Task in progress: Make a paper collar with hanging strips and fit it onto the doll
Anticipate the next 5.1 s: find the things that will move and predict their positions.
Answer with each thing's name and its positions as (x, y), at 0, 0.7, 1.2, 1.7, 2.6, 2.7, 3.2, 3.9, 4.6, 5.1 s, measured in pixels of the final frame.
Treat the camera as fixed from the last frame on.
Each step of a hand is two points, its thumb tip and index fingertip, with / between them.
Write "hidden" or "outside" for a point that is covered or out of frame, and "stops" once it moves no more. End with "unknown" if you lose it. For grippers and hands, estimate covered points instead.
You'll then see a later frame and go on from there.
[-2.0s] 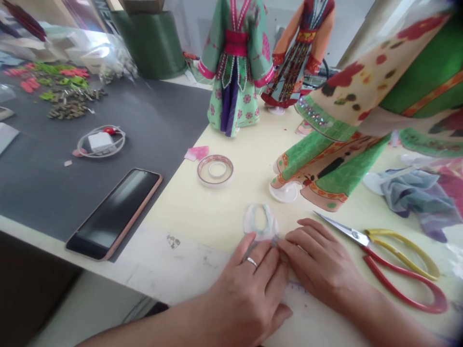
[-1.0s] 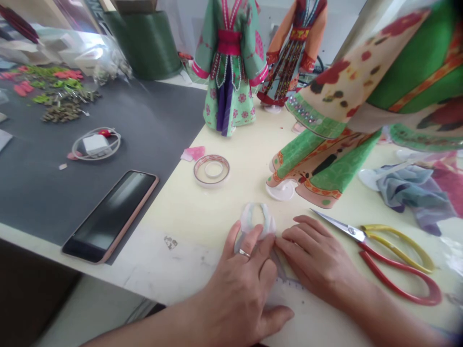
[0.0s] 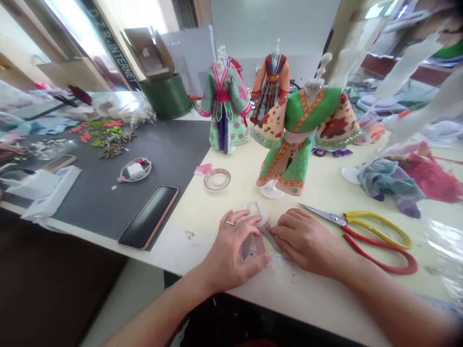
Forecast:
paper collar with hanging strips: (259, 226) (255, 227) (262, 222) (262, 220) (260, 220) (260, 219) (257, 229) (265, 240) (277, 243) (284, 237)
left hand: (268, 256)/(261, 239) (258, 260)/(254, 229) (274, 265)/(268, 230) (281, 265)/(270, 227) (278, 265)/(266, 229) (277, 264)/(267, 228) (242, 217)/(241, 213) (258, 219)/(256, 225) (277, 232)/(280, 226) (281, 236)/(273, 212)
right hand: (278, 237)/(276, 241) (277, 233)/(274, 234) (281, 235)/(285, 244) (281, 233)/(273, 233) (274, 238)/(277, 245) (272, 239)/(276, 245) (282, 221)/(274, 220) (274, 242)/(268, 227) (277, 231)/(276, 233) (287, 221)/(284, 221)

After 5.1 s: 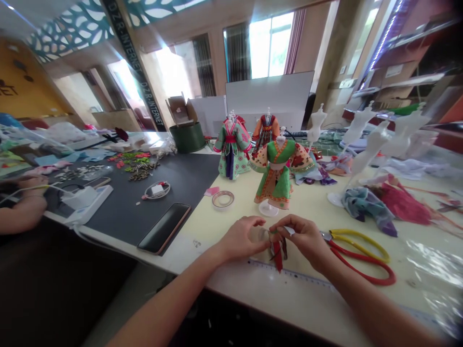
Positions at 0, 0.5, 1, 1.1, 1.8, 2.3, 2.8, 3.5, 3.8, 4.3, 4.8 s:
paper collar with hanging strips: (275, 242) (275, 233) (272, 220) (273, 222) (273, 216) (274, 215) (274, 215) (275, 203) (275, 184) (277, 173) (275, 173)
left hand: (272, 241)/(267, 224) (260, 225)/(265, 222) (265, 214)/(264, 219) (265, 213)/(264, 217) (264, 210)/(265, 218) (260, 206)/(257, 210) (262, 207)/(262, 207) (266, 188)/(266, 185) (263, 175)/(263, 171) (262, 162)/(263, 160) (260, 162)/(261, 160)
right hand: (275, 226)/(275, 229) (282, 220)/(281, 223) (287, 213)/(281, 216) (286, 214)/(280, 215) (294, 210)/(286, 209) (296, 209)/(293, 216) (296, 209)/(296, 216) (287, 187)/(289, 188) (296, 172)/(295, 171) (300, 162)/(297, 163) (299, 163)/(296, 164)

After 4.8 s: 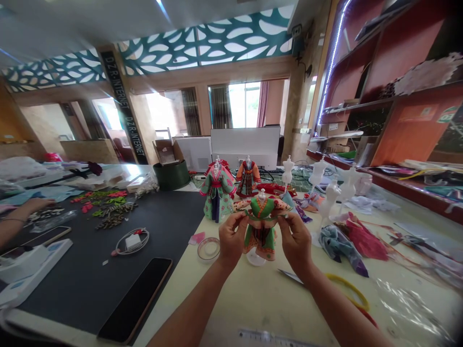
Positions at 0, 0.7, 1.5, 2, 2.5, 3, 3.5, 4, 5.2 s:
paper collar with hanging strips: (261, 228) (262, 225) (263, 224) (261, 230) (265, 244) (272, 254) (269, 241) (267, 251) (262, 229)
left hand: (247, 217)/(248, 215) (247, 211)/(247, 211) (252, 210)/(250, 208) (248, 218)/(247, 224) (247, 222)/(250, 227) (255, 231)/(255, 231) (251, 227)/(250, 231) (255, 227)/(257, 229) (247, 213)/(249, 213)
right hand: (280, 219)/(278, 219) (279, 215)/(277, 215) (279, 213)/(277, 213) (279, 220)/(277, 222) (282, 232)/(278, 236) (278, 230)/(273, 237) (287, 230)/(285, 234) (284, 231)/(279, 237) (278, 215)/(277, 217)

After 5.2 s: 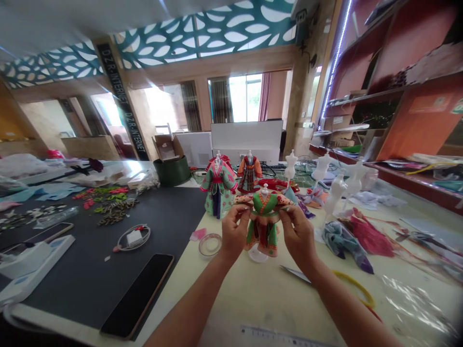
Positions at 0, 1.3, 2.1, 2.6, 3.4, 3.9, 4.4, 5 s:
left hand: (249, 209)/(251, 209) (260, 201)/(258, 204) (262, 205)/(258, 203) (265, 207)/(258, 206) (267, 208)/(257, 207) unknown
right hand: (281, 212)/(281, 214) (272, 205)/(269, 207) (271, 207)/(267, 207) (269, 209)/(269, 209) (266, 213)/(267, 204) (265, 212)/(265, 204) (267, 212)/(269, 207) (269, 212)/(274, 213)

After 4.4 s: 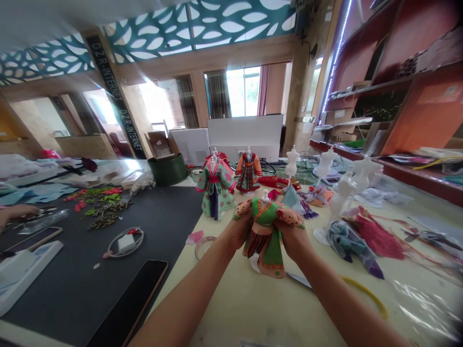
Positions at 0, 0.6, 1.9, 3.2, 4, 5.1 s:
left hand: (259, 207)/(259, 210) (251, 243)/(247, 232) (251, 233)/(246, 229) (259, 251)/(262, 242) (261, 241)/(266, 240) (240, 240)/(241, 236)

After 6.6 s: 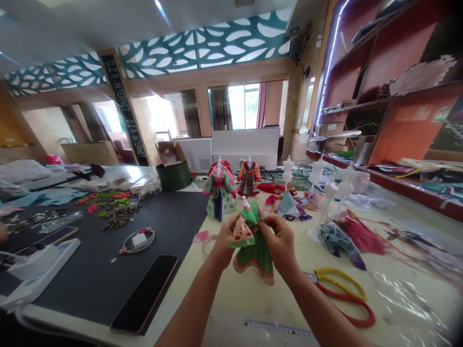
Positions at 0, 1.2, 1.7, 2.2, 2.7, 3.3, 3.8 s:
paper collar with hanging strips: (258, 226) (254, 230) (257, 232) (268, 227) (273, 229) (274, 226) (275, 226)
doll in bright green robe with cream floral sleeves: (253, 234) (252, 244) (256, 242) (263, 242) (268, 241) (269, 238) (270, 238)
left hand: (247, 220)/(247, 221) (249, 234)/(229, 215) (254, 234)/(237, 213) (263, 232)/(243, 212) (267, 232)/(249, 211) stops
right hand: (259, 220)/(260, 223) (253, 230)/(255, 232) (262, 235)/(261, 230) (273, 223)/(271, 226) (279, 224)/(279, 224) (284, 223)/(281, 222) (285, 225)/(281, 224)

